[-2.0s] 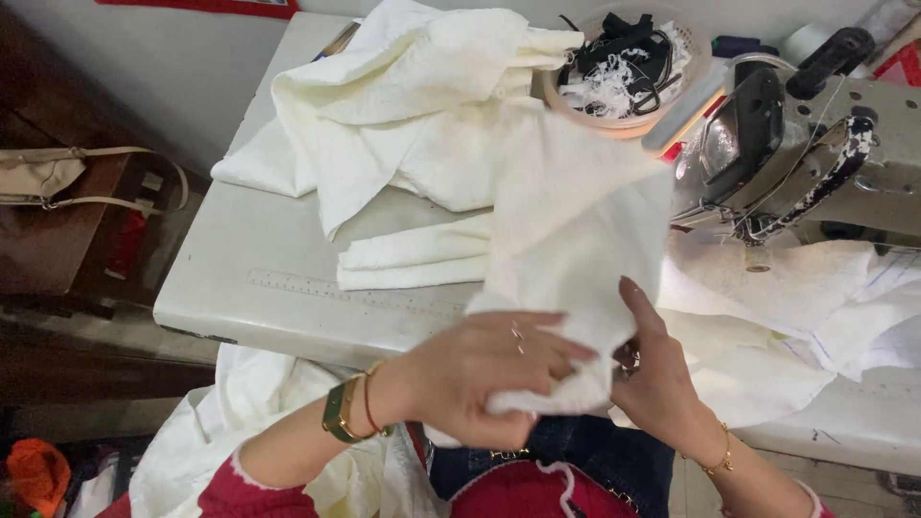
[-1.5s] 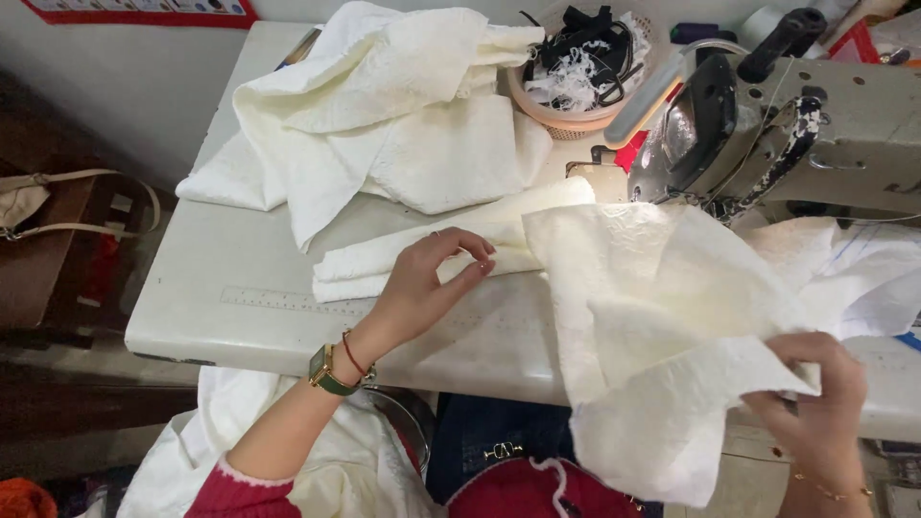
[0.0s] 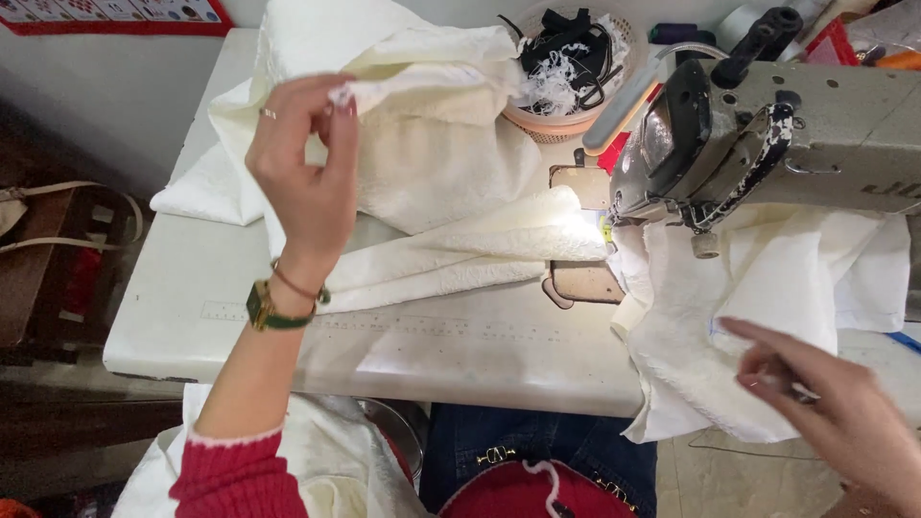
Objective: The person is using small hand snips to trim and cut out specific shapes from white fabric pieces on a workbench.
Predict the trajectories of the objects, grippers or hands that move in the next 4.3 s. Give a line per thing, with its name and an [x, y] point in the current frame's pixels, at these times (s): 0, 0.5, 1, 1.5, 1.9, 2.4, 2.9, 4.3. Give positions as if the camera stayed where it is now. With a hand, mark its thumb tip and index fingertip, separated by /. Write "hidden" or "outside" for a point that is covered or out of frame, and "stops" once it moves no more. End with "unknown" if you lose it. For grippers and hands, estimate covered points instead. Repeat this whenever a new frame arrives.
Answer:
small metal hand snips: [784, 383] [735, 257] [706, 311] [495, 297] [481, 277] [554, 366] [597, 375] [610, 317]
white fabric piece: [734, 331] [767, 305] [771, 315] stops
long white embossed fabric piece: [424, 94] [456, 156] [446, 170] [457, 174] [461, 179] [494, 195] [499, 193] [434, 235]
left hand: [346, 100]/[361, 107] [426, 248]/[438, 238] [432, 267]/[436, 260] [438, 262]/[451, 268] [459, 281]/[468, 291] [566, 73]/[562, 82] [554, 106]/[518, 91] [515, 280]/[510, 274]
right hand: [745, 382]/[721, 321] [729, 264]/[738, 250] [691, 313]/[681, 279] [494, 310]/[504, 289] [486, 291]/[495, 284] [546, 379]/[572, 379] [586, 391]/[607, 383] [580, 315]/[576, 309]

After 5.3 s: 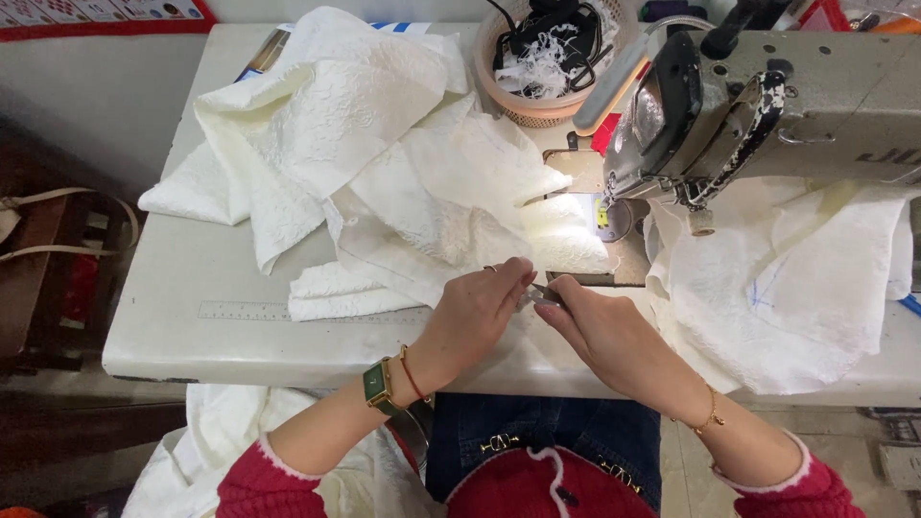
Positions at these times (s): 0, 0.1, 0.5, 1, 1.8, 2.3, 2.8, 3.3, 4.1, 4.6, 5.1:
small metal hand snips: [547, 295] [541, 296] [547, 294] [564, 328] [611, 347] [754, 311] [830, 309] [779, 356] [490, 314] [490, 312] [543, 333]
long white embossed fabric piece: [439, 237] [439, 238] [439, 236] [439, 236] [593, 273] [593, 288] [685, 291] [673, 294] stops
white fabric piece with blue lines: [482, 158] [482, 158] [482, 158] [482, 158] [482, 158] [482, 158] [482, 158] [433, 204] [424, 206] [429, 204] [445, 212]
left hand: [526, 284]/[529, 283] [529, 288]/[532, 287] [535, 251]/[537, 252] [521, 25]/[536, 14] [500, 298]/[501, 298] [466, 256]/[452, 263] [505, 253]/[497, 260] [481, 326]/[476, 316] [469, 314]/[468, 315] [474, 317]/[471, 318] [502, 184]/[496, 190]
right hand: [545, 308]/[552, 305] [540, 308]/[549, 307] [549, 307]/[557, 317] [567, 340]/[578, 351] [571, 346]/[610, 291] [714, 288]/[720, 300] [786, 299]/[833, 315] [729, 372]/[736, 345] [494, 327]/[503, 324] [491, 324]/[501, 325] [538, 343]/[545, 331]

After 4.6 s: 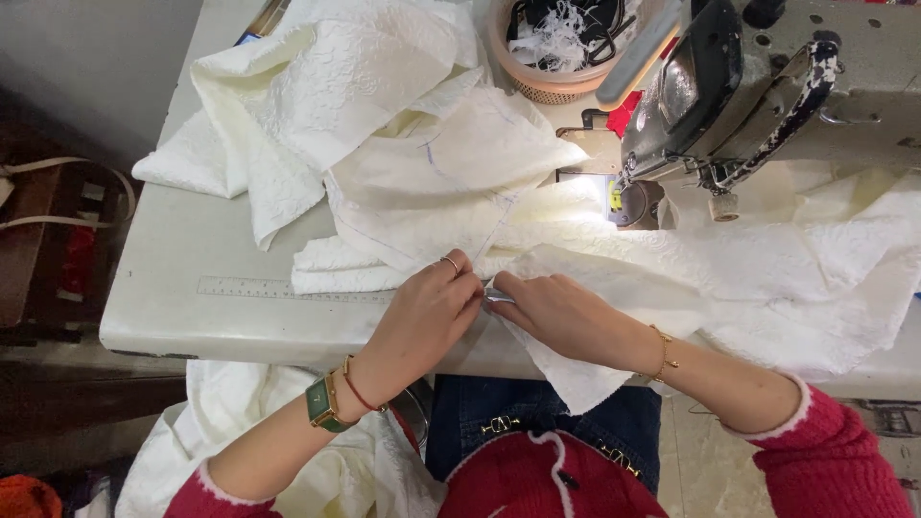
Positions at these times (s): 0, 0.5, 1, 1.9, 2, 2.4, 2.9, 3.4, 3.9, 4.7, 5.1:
small metal hand snips: [498, 295] [551, 318] [703, 273] [830, 205] [821, 219] [712, 283] [619, 294] [674, 281] [648, 287] [590, 295] [607, 312]
long white embossed fabric piece: [691, 281] [691, 281] [694, 289] [786, 231] [784, 228] [813, 225] stops
white fabric piece with blue lines: [439, 180] [455, 188] [455, 188] [458, 182] [455, 182] [471, 231] [474, 236] [459, 227] [462, 226] [460, 231] [481, 250]
left hand: [481, 300]/[478, 300] [515, 160]/[508, 167] [518, 61]/[551, 25] [411, 127]/[415, 135] [407, 129]/[415, 131] [408, 173]/[415, 177] [474, 204]/[470, 187] [576, 283]/[580, 271] [598, 288]/[601, 287] [591, 279]/[594, 282] [578, 58]/[577, 72]
right hand: [499, 307]/[508, 308] [547, 328]/[553, 315] [679, 272]/[703, 255] [829, 202]/[843, 176] [830, 221]/[827, 184] [673, 283]/[679, 229] [598, 298]/[595, 282] [639, 270]/[630, 276] [637, 296]/[634, 285] [596, 297]/[591, 309] [612, 318]/[614, 336]

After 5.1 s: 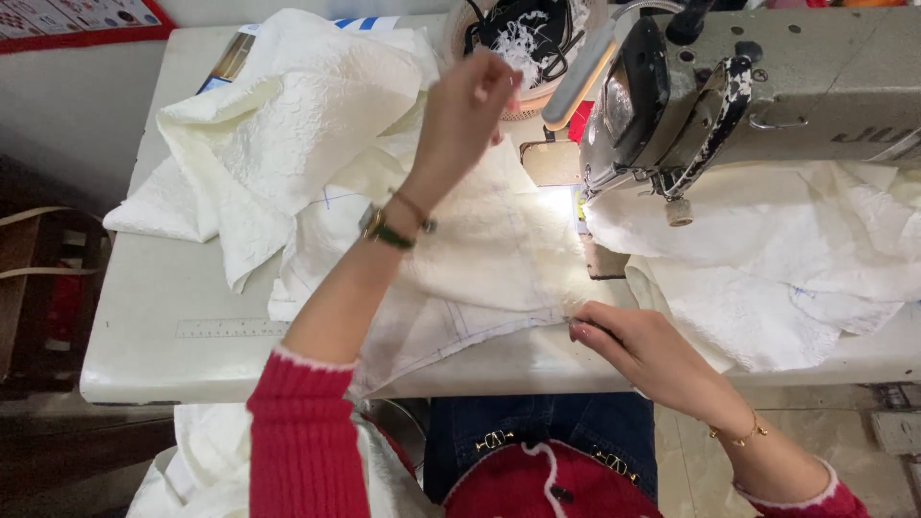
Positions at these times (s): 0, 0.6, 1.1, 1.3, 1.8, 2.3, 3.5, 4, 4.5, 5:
small metal hand snips: [573, 322] [590, 321] [585, 329] [585, 333] [602, 337] [580, 308] [609, 306] [595, 325] [506, 296] [497, 295]
white fabric piece with blue lines: [446, 273] [446, 273] [418, 209] [294, 148] [288, 210] [380, 227] [416, 281] [399, 273] stops
left hand: [517, 82]/[518, 94] [485, 124]/[481, 112] [305, 157]/[310, 173] [193, 142]/[197, 86] [309, 201]/[331, 156] [410, 302]/[411, 264] [449, 250]/[423, 231] [464, 287]/[455, 282] [482, 300]/[474, 303] [486, 310]/[478, 308]
right hand: [576, 328]/[582, 346] [588, 331]/[568, 319] [573, 343]/[554, 323] [574, 348]/[554, 329] [570, 345]/[550, 285] [544, 291]/[558, 292] [571, 312]/[571, 295] [575, 329]/[560, 319] [511, 310]/[523, 294] [503, 306]/[515, 300]

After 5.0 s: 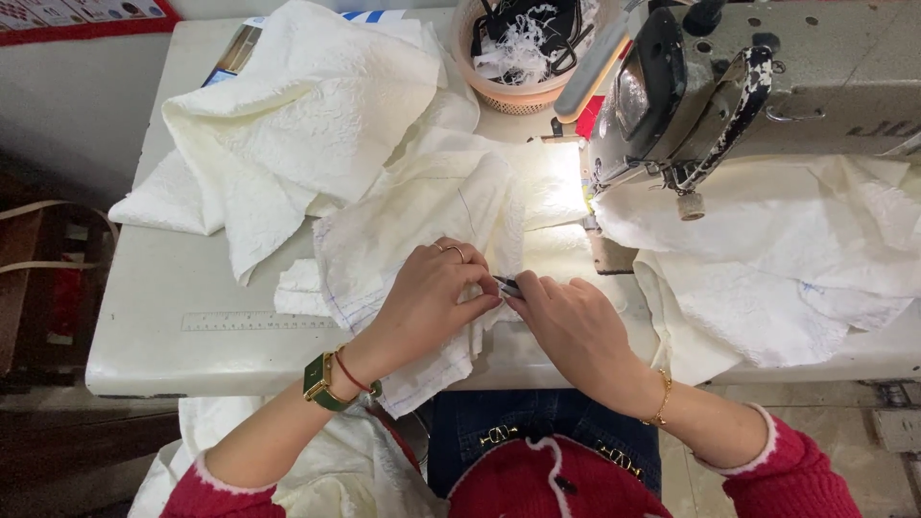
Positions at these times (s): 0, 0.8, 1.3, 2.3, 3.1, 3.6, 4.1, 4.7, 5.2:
small metal hand snips: [508, 288] [521, 289] [529, 284] [557, 324] [569, 327] [537, 266] [531, 263] [532, 264] [547, 297]
white fabric piece with blue lines: [410, 259] [413, 259] [412, 267] [441, 277] [442, 291] [415, 305] stops
left hand: [497, 302]/[488, 300] [498, 266]/[498, 263] [515, 254]/[512, 255] [504, 30]/outside [498, 169]/[493, 180] [505, 245]/[503, 247] [513, 266]/[511, 264] [520, 277]/[520, 272] [483, 273]/[485, 267]
right hand: [513, 298]/[526, 292] [521, 304]/[530, 289] [528, 298]/[534, 291] [552, 338]/[572, 341] [563, 340]/[573, 338] [533, 287]/[546, 274] [528, 278]/[541, 275] [532, 278]/[546, 279] [516, 322]/[534, 270]

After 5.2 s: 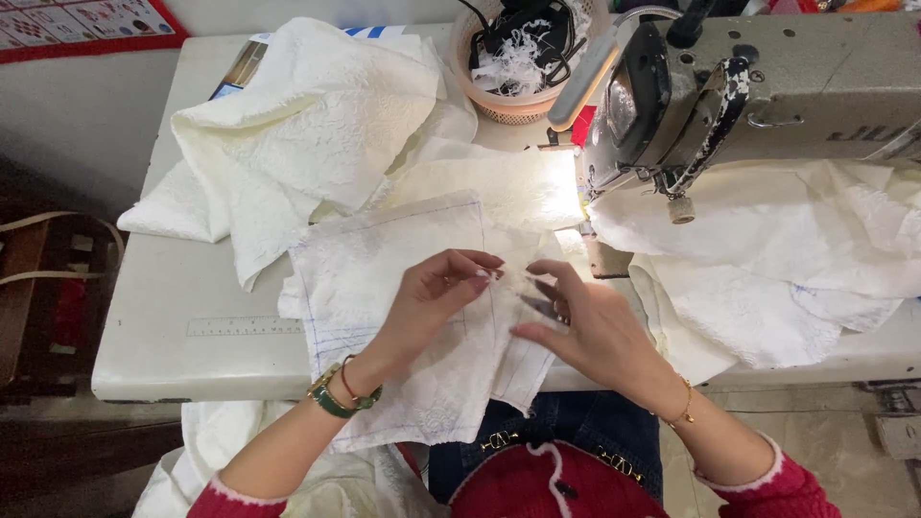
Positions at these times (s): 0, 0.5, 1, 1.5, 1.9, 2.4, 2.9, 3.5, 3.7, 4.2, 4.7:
small metal hand snips: [547, 304] [506, 361] [512, 362] [528, 356] [566, 332] [530, 244] [575, 261] [821, 297] [788, 271] [722, 220] [735, 232]
white fabric piece with blue lines: [417, 317] [420, 324] [431, 323] [438, 327] [462, 336] [475, 348] [475, 351] [640, 346] [755, 276] [750, 255] [748, 255]
left hand: [485, 280]/[487, 275] [442, 233]/[440, 232] [499, 47]/[514, 1] [477, 187]/[487, 165] [489, 189]/[489, 197] [521, 204]/[512, 224] [524, 216]/[523, 235] [483, 272]/[465, 285] [481, 264]/[467, 278] [506, 60]/[510, 49] [563, 80]/[540, 101]
right hand: [518, 328]/[534, 277] [516, 365]/[493, 346] [527, 373]/[499, 347] [551, 359]/[521, 344] [562, 347]/[553, 327] [527, 258]/[537, 251] [537, 283]/[560, 219] [774, 284]/[810, 263] [870, 260]/[863, 268] [756, 229]/[717, 188] [762, 246]/[723, 201]

